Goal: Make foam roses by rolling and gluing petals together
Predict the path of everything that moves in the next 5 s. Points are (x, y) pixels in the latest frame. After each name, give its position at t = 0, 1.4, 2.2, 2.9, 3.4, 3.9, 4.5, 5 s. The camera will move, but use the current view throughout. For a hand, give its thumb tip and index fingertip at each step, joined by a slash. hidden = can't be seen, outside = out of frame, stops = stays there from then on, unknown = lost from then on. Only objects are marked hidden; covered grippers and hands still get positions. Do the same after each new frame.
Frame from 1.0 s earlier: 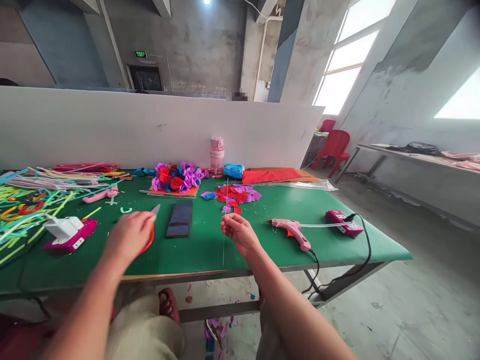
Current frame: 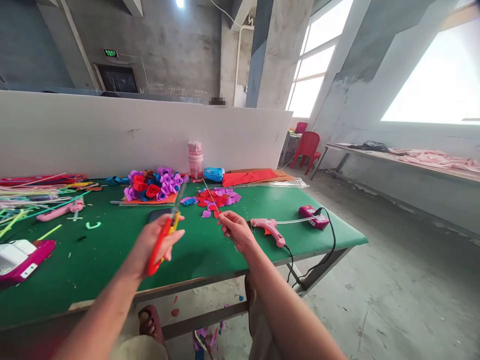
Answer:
scissors with red and yellow handles: (167, 228) (200, 243) (195, 248) (195, 247) (201, 252) (202, 256) (205, 259) (206, 257)
thin wire stem: (218, 210) (212, 220) (226, 225) (208, 226) (215, 228) (215, 233) (218, 234) (223, 229)
left hand: (184, 234)/(181, 220) (196, 252)/(202, 241) (203, 253)/(206, 258) (201, 250)/(204, 249) (206, 262)/(210, 260) (212, 255)/(207, 269) (217, 255)/(217, 265) (215, 256)/(211, 257)
right hand: (219, 216)/(221, 220) (217, 223)/(213, 227) (250, 203)/(243, 208) (215, 227)/(214, 228) (218, 228)/(214, 232) (221, 232)/(215, 234) (224, 236)/(218, 237) (221, 242)/(218, 239)

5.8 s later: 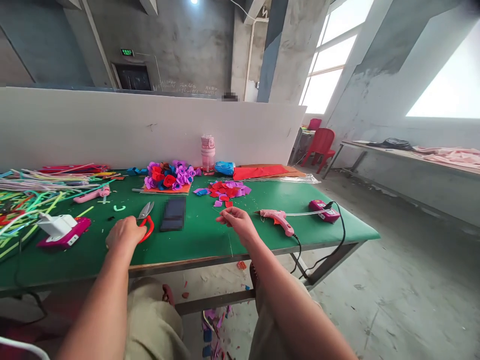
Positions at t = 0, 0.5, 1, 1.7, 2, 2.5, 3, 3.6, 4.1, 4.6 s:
thin wire stem: (223, 215) (220, 220) (205, 223) (204, 221) (211, 232) (196, 215) (200, 219) (192, 214) (197, 214) (200, 219)
left hand: (142, 229)/(137, 231) (223, 229)/(222, 233) (212, 235)/(210, 236) (207, 228)/(208, 226) (215, 235)/(211, 234) (205, 222)/(199, 232) (209, 231)/(210, 234) (207, 227)/(205, 219) (214, 229)/(207, 217) (215, 234)/(207, 238)
right hand: (221, 212)/(222, 216) (219, 215)/(221, 217) (235, 217)/(233, 216) (213, 235)/(217, 234) (211, 236)/(219, 237) (213, 228)/(219, 232) (219, 226)/(220, 231) (212, 242)/(218, 245) (208, 237)/(210, 238) (207, 238)/(204, 239)

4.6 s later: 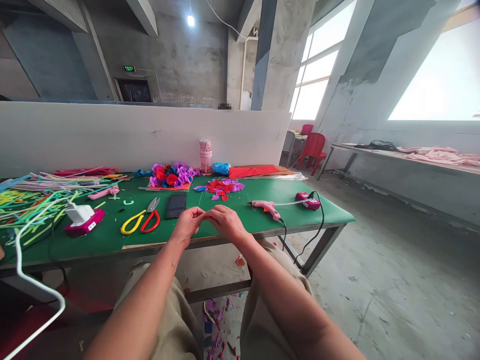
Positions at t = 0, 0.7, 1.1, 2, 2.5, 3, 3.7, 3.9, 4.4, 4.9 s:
thin wire stem: (199, 202) (204, 209) (199, 205) hidden hidden hidden hidden (209, 193) (203, 195) hidden
red foam petal: hidden hidden hidden hidden hidden (218, 183) (220, 204) (219, 203) (212, 203) (218, 204)
left hand: (212, 212)/(205, 218) (210, 209)/(202, 220) (209, 213)/(204, 224) (219, 189)/(219, 191) (217, 191)/(218, 191) (218, 188)/(217, 188) (221, 199)/(219, 206) (218, 200)/(216, 206) (213, 197)/(209, 206) (217, 204)/(219, 207)
right hand: (206, 216)/(204, 220) (205, 209)/(211, 212) (207, 214)/(209, 215) (214, 224)/(215, 231) (220, 228)/(227, 238) (218, 227)/(227, 235) (218, 203)/(220, 206) (217, 202)/(217, 208) (213, 202)/(217, 209) (219, 198)/(220, 208)

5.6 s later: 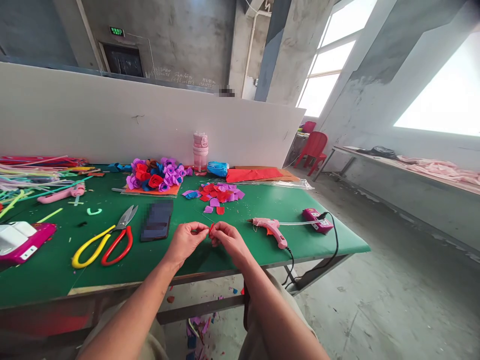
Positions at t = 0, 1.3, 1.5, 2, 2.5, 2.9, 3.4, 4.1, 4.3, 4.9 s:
right hand: (213, 234)/(213, 236) (214, 233)/(215, 236) (214, 234)/(215, 237) (218, 222)/(218, 227) (216, 225)/(216, 228) (214, 229)/(214, 235) (213, 230)/(214, 229) (216, 227)/(216, 232) (220, 222)/(218, 225) (216, 225)/(214, 229)

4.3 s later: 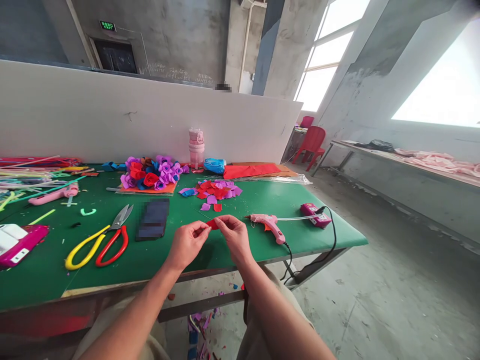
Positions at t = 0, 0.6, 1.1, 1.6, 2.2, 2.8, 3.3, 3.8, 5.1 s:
red foam petal: (213, 224) (210, 221) (211, 224) (211, 221) (213, 222) (229, 218) (224, 224) (215, 238) (209, 242)
pink hot glue gun: (268, 224) (268, 224) (268, 224) (268, 224) (268, 224) (268, 224) (268, 224) (268, 224) (256, 215)
left hand: (212, 229)/(211, 235) (211, 225)/(211, 226) (211, 225)/(212, 227) (213, 227)/(213, 227) (213, 226)/(213, 227) (203, 210)/(200, 204) (224, 226)/(217, 227) (216, 235)/(212, 236) (204, 240)/(209, 242)
right hand: (216, 219)/(214, 223) (212, 223)/(210, 226) (212, 224)/(211, 227) (213, 224)/(211, 226) (214, 223)/(213, 227) (236, 213)/(236, 216) (231, 219)/(230, 223) (212, 237)/(217, 240) (260, 221)/(254, 225)

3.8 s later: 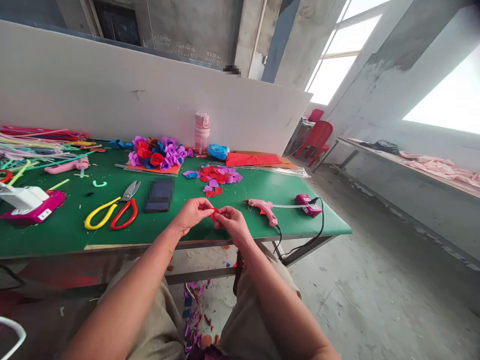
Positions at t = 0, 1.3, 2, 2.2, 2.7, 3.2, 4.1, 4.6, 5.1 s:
pink hot glue gun: (263, 208) (254, 198) (229, 209) (227, 210) (226, 211) (225, 212) (227, 209) (229, 208) (230, 208)
left hand: (216, 211)/(212, 212) (205, 217)/(210, 219) stops
right hand: (213, 212)/(217, 216) (257, 202)/(251, 206) (231, 218)/(230, 218) (229, 220)/(231, 220) (230, 219)/(232, 220) (229, 218)/(232, 221) (231, 216)/(228, 216) (233, 215)/(231, 213) (235, 215)/(231, 211)

